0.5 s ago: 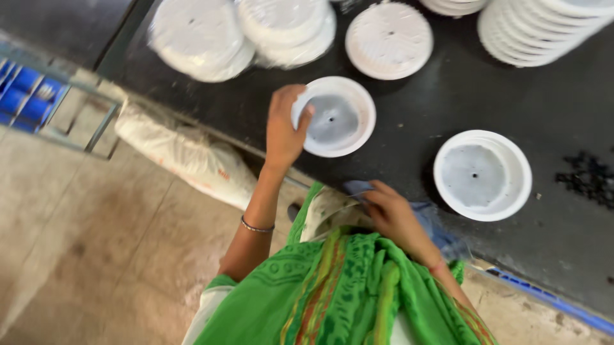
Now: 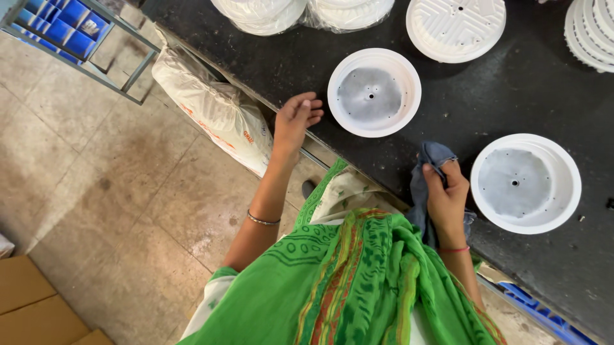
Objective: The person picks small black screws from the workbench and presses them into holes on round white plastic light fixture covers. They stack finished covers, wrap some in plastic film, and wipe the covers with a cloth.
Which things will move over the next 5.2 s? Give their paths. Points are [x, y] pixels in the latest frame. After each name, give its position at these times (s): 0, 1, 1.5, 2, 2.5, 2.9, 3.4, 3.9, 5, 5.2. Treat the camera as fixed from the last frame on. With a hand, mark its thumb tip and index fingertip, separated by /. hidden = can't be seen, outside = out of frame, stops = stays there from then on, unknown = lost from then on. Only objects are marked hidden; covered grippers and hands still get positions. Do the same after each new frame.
white round cover with grey inside: [374, 93] [380, 90] [382, 98] [379, 106] [383, 105] [380, 104] [385, 102] [377, 113] [363, 93] [364, 90]
blue cloth: [427, 187] [422, 188] [419, 186] [419, 186] [413, 149] [428, 134] [432, 175] [426, 211] [426, 219] [441, 241]
left hand: [307, 101]/[313, 95] [332, 93]/[339, 76] [341, 86]/[351, 72] [334, 81]/[353, 82] [347, 80]/[365, 64] [350, 80]/[368, 61] [339, 69]/[370, 62] [345, 74]/[361, 80] [309, 68]/[329, 66] [312, 62]/[315, 50]
right hand: [427, 168]/[426, 157] [422, 169]/[420, 157] [421, 170]/[419, 160] [421, 170]/[419, 164] [428, 121]/[432, 107] [401, 93]/[398, 71] [380, 164]/[368, 156] [429, 185]/[428, 184] [422, 195]/[420, 187] [404, 222]/[404, 217]

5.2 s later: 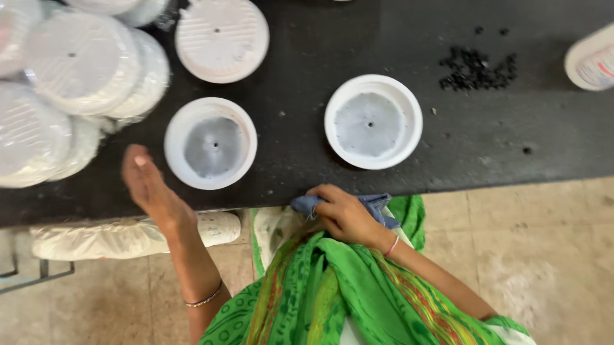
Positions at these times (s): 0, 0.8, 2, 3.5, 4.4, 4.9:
white round cover with grey inside: [373, 122] [367, 117] [367, 115] [376, 105] [373, 93] [371, 86]
blue cloth: [360, 206] [412, 187] [414, 172] [408, 130] [369, 74] [368, 85]
left hand: [140, 160]/[140, 145] [388, 162]/[388, 149] [392, 159]/[388, 148] [393, 158]/[394, 145] unknown
right hand: [324, 215]/[320, 212] [420, 159]/[415, 142] [425, 138]/[417, 127] [360, 119]/[348, 118] [365, 66]/[353, 57] [370, 85]/[355, 75]

